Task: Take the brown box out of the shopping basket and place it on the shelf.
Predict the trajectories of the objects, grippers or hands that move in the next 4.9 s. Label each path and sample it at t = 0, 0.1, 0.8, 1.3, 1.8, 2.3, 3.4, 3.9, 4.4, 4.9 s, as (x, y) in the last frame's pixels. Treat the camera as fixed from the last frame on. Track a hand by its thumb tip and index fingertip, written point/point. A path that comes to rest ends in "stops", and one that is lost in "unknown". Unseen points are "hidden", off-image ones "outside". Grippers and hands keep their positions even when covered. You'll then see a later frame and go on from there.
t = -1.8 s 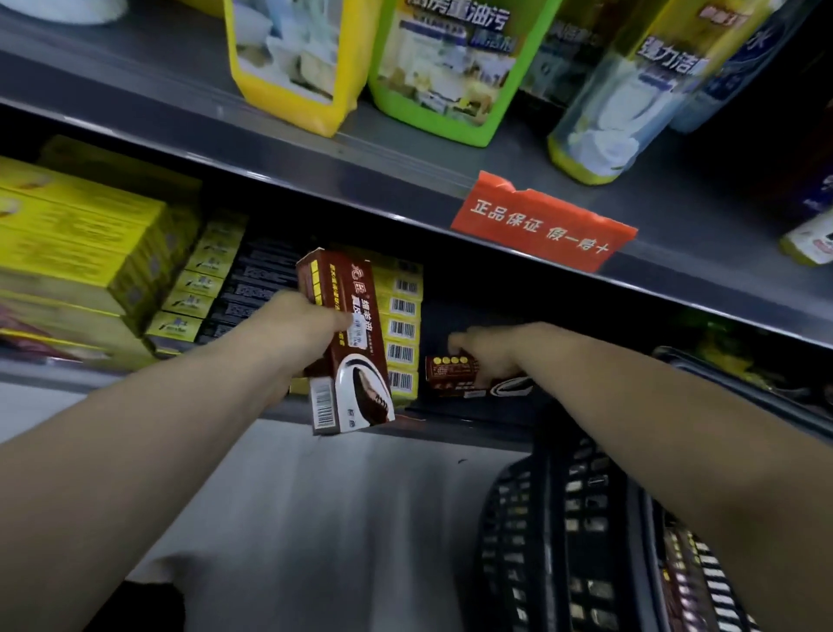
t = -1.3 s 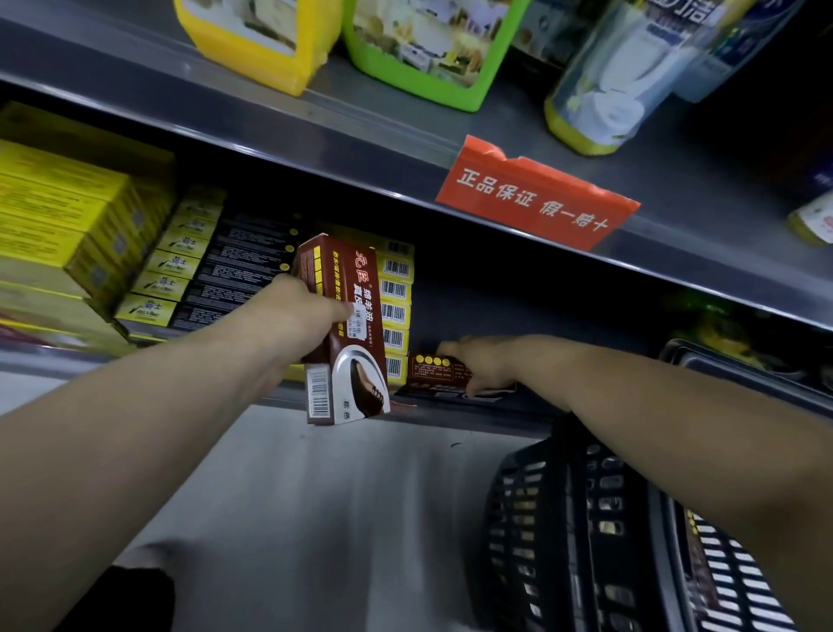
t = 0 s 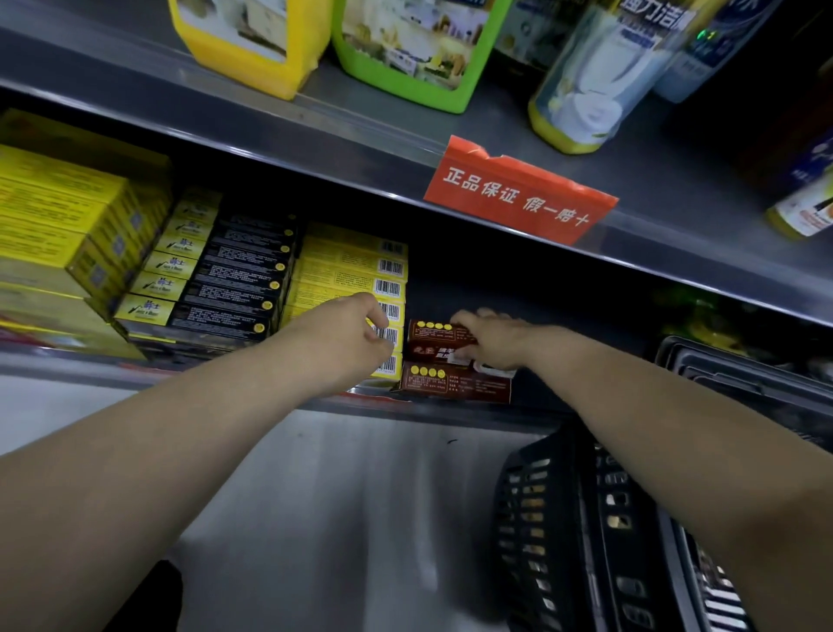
brown shoe polish box: hidden hidden hidden hidden hidden hidden (726, 502) (712, 505) (696, 489) (706, 485)
brown shoe polish box: hidden hidden hidden hidden hidden hidden hidden (669, 544) (818, 520) (760, 516)
brown shoe polish box: hidden hidden hidden hidden hidden hidden hidden outside outside (712, 499)
black plastic shopping basket: (664, 515) (664, 515) (664, 515) (664, 515) (703, 576) (727, 561) outside stops
left hand: (394, 337)/(393, 326) (394, 336)/(394, 324) (442, 354)/(442, 342) (734, 459)/(731, 461) (778, 518)/(765, 509) (764, 510)/(744, 501) (759, 491)/(719, 484) (734, 490)/(707, 475) (722, 459)/(716, 477) (816, 511)/(702, 474)
right hand: (451, 352)/(448, 325) (447, 346)/(442, 323) (468, 385)/(443, 322) (681, 399)/(696, 405) (695, 531)/(690, 522) (684, 553)/(681, 526) (707, 508)/(710, 520) (669, 563)/(671, 565) outside/(799, 531) (701, 499)/(704, 504)

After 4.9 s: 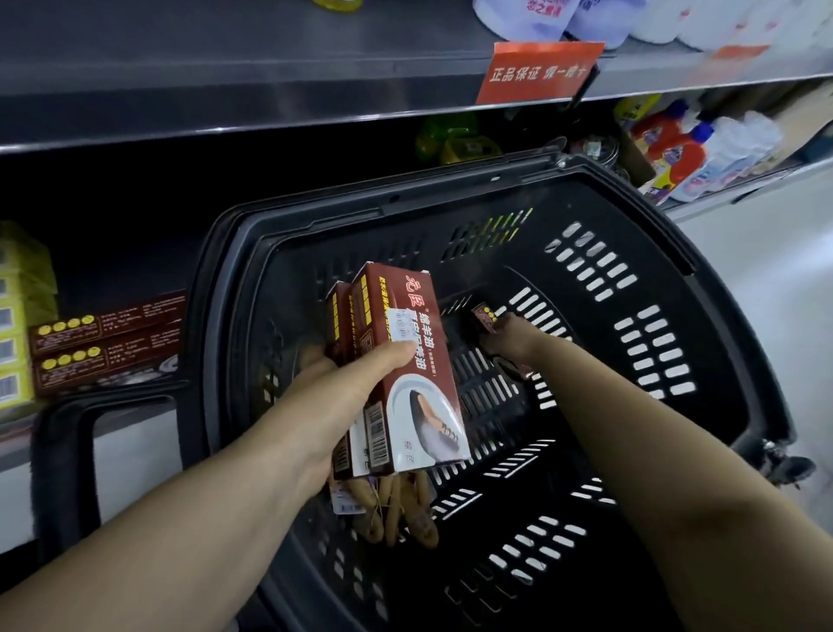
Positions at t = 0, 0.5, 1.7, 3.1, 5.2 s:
brown shoe polish box: (342, 365) (348, 360) outside outside hidden
brown shoe polish box: (409, 367) (417, 384) (163, 372) (55, 332) (103, 263)
brown shoe polish box: (495, 332) (494, 332) (89, 423) hidden (82, 295)
left hand: (422, 346)/(377, 343) (423, 351)/(380, 334) outside/(48, 364) outside outside
right hand: (481, 339)/(492, 340) (514, 354)/(518, 342) outside/(27, 428) outside unknown

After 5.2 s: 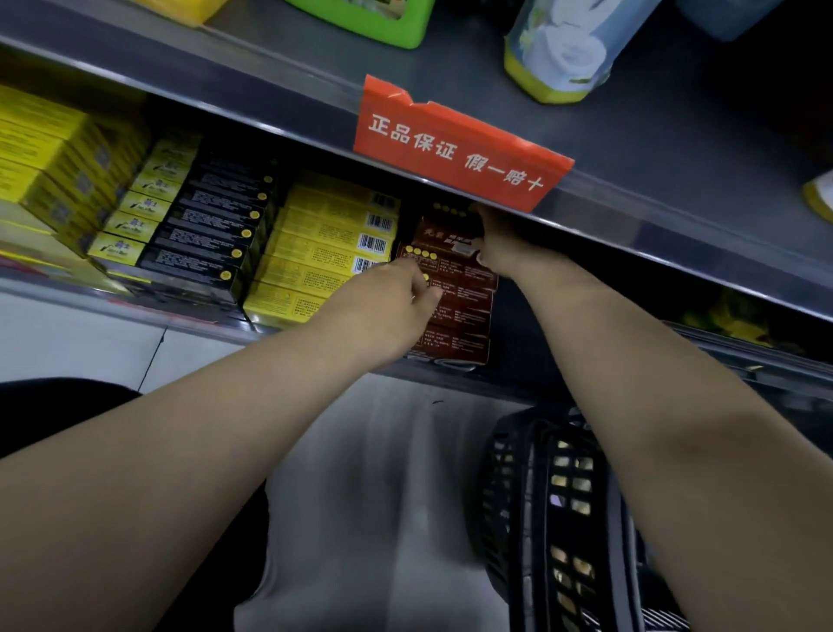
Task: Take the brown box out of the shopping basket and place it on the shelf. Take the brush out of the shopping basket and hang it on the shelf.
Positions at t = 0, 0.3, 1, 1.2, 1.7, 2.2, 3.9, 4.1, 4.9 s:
wooden shoe brush: hidden hidden hidden hidden hidden hidden (687, 421) (679, 413) (711, 443)
black plastic shopping basket: (677, 515) (677, 515) (677, 515) (677, 515) (706, 563) (715, 563) outside stops
left hand: (438, 280)/(425, 287) (444, 279)/(428, 285) (462, 296)/(447, 296) (512, 317)/(495, 316) (721, 515)/(718, 494) (719, 523)/(718, 514) (683, 403)/(707, 445) (675, 393)/(697, 433) (728, 460)/(742, 456)

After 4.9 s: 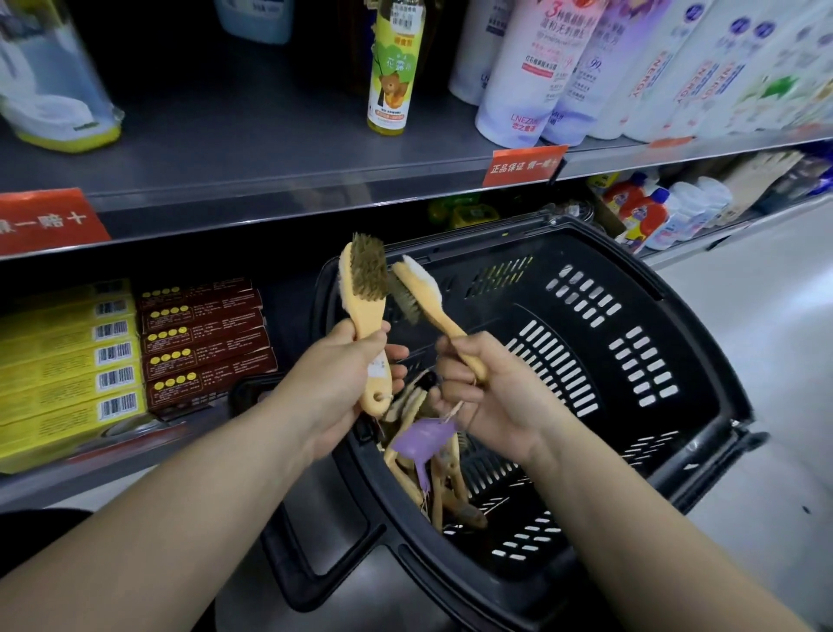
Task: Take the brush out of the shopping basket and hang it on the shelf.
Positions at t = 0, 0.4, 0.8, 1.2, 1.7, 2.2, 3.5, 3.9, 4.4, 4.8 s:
wooden shoe brush: (368, 323) (364, 314) (334, 309) (302, 309) (317, 311) (337, 317) (339, 314) (342, 309) (340, 322) (318, 315)
wooden shoe brush: (440, 317) (405, 301) (368, 309) (343, 301) (355, 309) (368, 326) (362, 319) (364, 313) hidden hidden
wooden shoe brush: hidden hidden hidden hidden (424, 370) (401, 319) (384, 305) (386, 296) (379, 304) (361, 304)
wooden shoe brush: hidden hidden hidden hidden hidden hidden hidden (459, 339) (410, 317) (393, 327)
left hand: (382, 327)/(396, 319) (388, 321)/(403, 316) (374, 321)/(372, 312) (347, 324)/(348, 315) (349, 319)/(360, 317) (367, 321)/(376, 332) (395, 345)/(388, 332) (398, 335)/(391, 317) (421, 359)/(412, 325) (394, 352)/(377, 336)
right hand: (452, 339)/(439, 347) (421, 346)/(390, 361) (413, 330)/(403, 361) (390, 432)/(397, 440) (420, 377)/(416, 385) (383, 341)/(369, 345) (422, 454)/(428, 439) (447, 370)/(439, 370) (396, 368)/(396, 321) (441, 407)/(444, 419)

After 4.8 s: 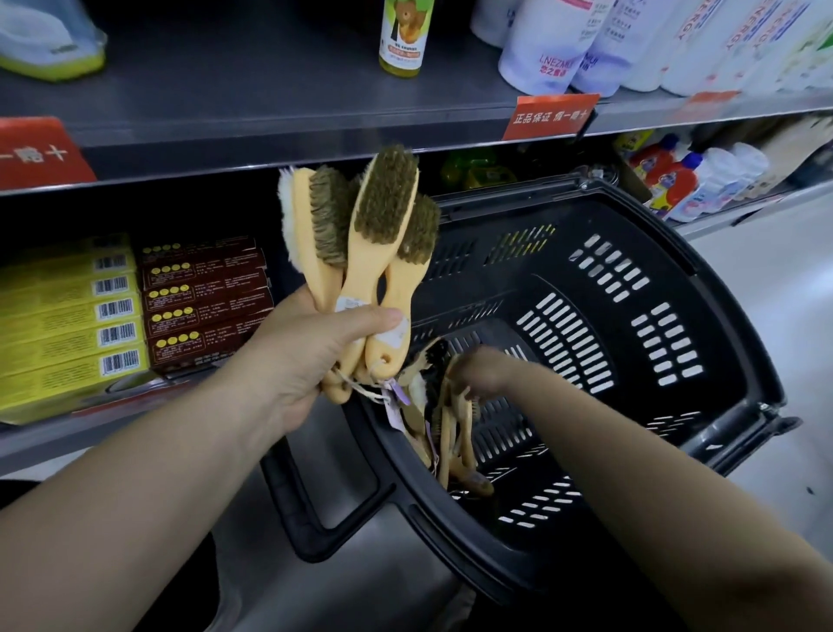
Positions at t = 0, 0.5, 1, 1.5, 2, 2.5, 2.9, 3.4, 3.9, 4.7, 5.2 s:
wooden shoe brush: (321, 271) (321, 271) (307, 282) (316, 285) (333, 283) (402, 270) (402, 276) (145, 326) (89, 338) (124, 316) (153, 302)
wooden shoe brush: (368, 261) (367, 258) (353, 265) (358, 268) (373, 266) (440, 257) (435, 259) (196, 310) (141, 322) (171, 299) (194, 286)
wooden shoe brush: (402, 287) (397, 283) (383, 290) (391, 292) (407, 292) (473, 277) (474, 271) (224, 322) (158, 333) (194, 308) (295, 281)
wooden shoe brush: hidden hidden hidden hidden (442, 406) (500, 353) (560, 257) (280, 310) (305, 317) (276, 288) (276, 288)
left hand: (402, 314)/(385, 297) (399, 304)/(382, 298) (388, 312)/(377, 306) (394, 308)/(384, 304) (410, 308)/(397, 302) (471, 297)/(456, 288) (483, 289)/(463, 283) (236, 344)/(221, 335) (183, 350)/(166, 348) (209, 322)/(199, 322) (232, 301)/(210, 300)
right hand: (448, 375)/(451, 387) (419, 432)/(423, 414) (428, 447)/(435, 419) (458, 427)/(459, 427) (441, 448)/(437, 448) (497, 362)/(490, 365) (545, 275)/(518, 264) (292, 325)/(270, 323) (305, 334)/(299, 342) (302, 302)/(296, 303) (298, 308)/(289, 296)

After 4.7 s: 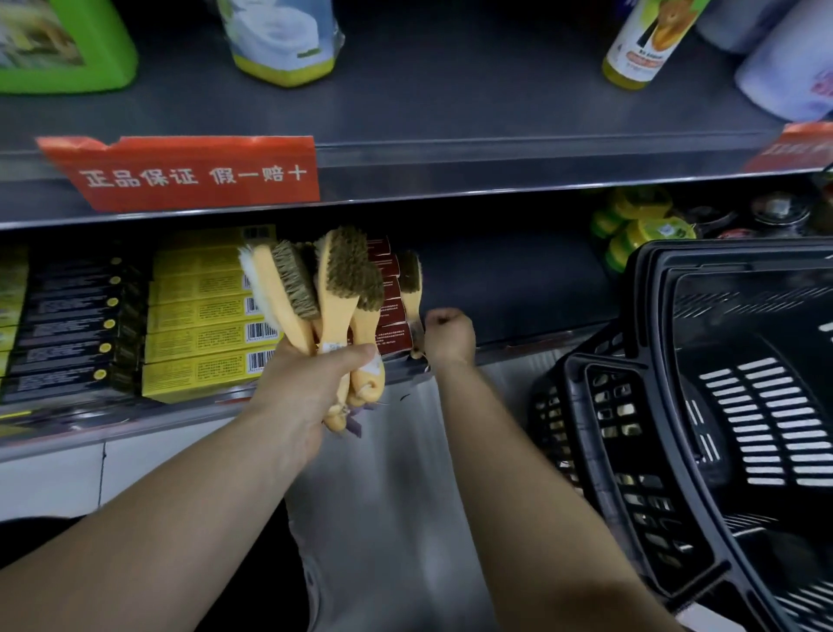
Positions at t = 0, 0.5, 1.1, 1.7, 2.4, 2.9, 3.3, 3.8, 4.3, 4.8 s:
wooden shoe brush: (294, 328) (319, 316) (319, 297) (345, 299) (351, 293) (367, 290) (380, 299) (389, 297) (431, 296) (450, 294)
wooden shoe brush: hidden hidden hidden hidden (482, 291) (461, 298) (484, 271) stops
wooden shoe brush: (337, 315) (358, 303) (357, 288) (387, 288) (392, 285) (408, 289) (421, 291) (493, 298) (481, 300) (493, 284)
wooden shoe brush: (366, 332) (446, 304) (434, 302) (437, 299) (440, 294) (440, 294) (440, 294) (440, 294) (440, 294) hidden
left hand: (373, 346)/(357, 341) (395, 326)/(368, 318) (393, 315)/(366, 306) (412, 323)/(390, 318) (412, 291)/(392, 302) (414, 290)/(409, 301) (429, 299)/(422, 305) (405, 295)/(416, 298) (439, 292)/(445, 296) (454, 303)/(455, 292)
right hand: (433, 319)/(424, 317) (441, 331)/(433, 316) (436, 328)/(430, 321) (442, 296)/(426, 303) (485, 312)/(480, 303) (463, 319)/(463, 308) (422, 289)/(402, 309) (488, 316)/(477, 313) (482, 312)/(485, 307) (456, 339)/(448, 318)

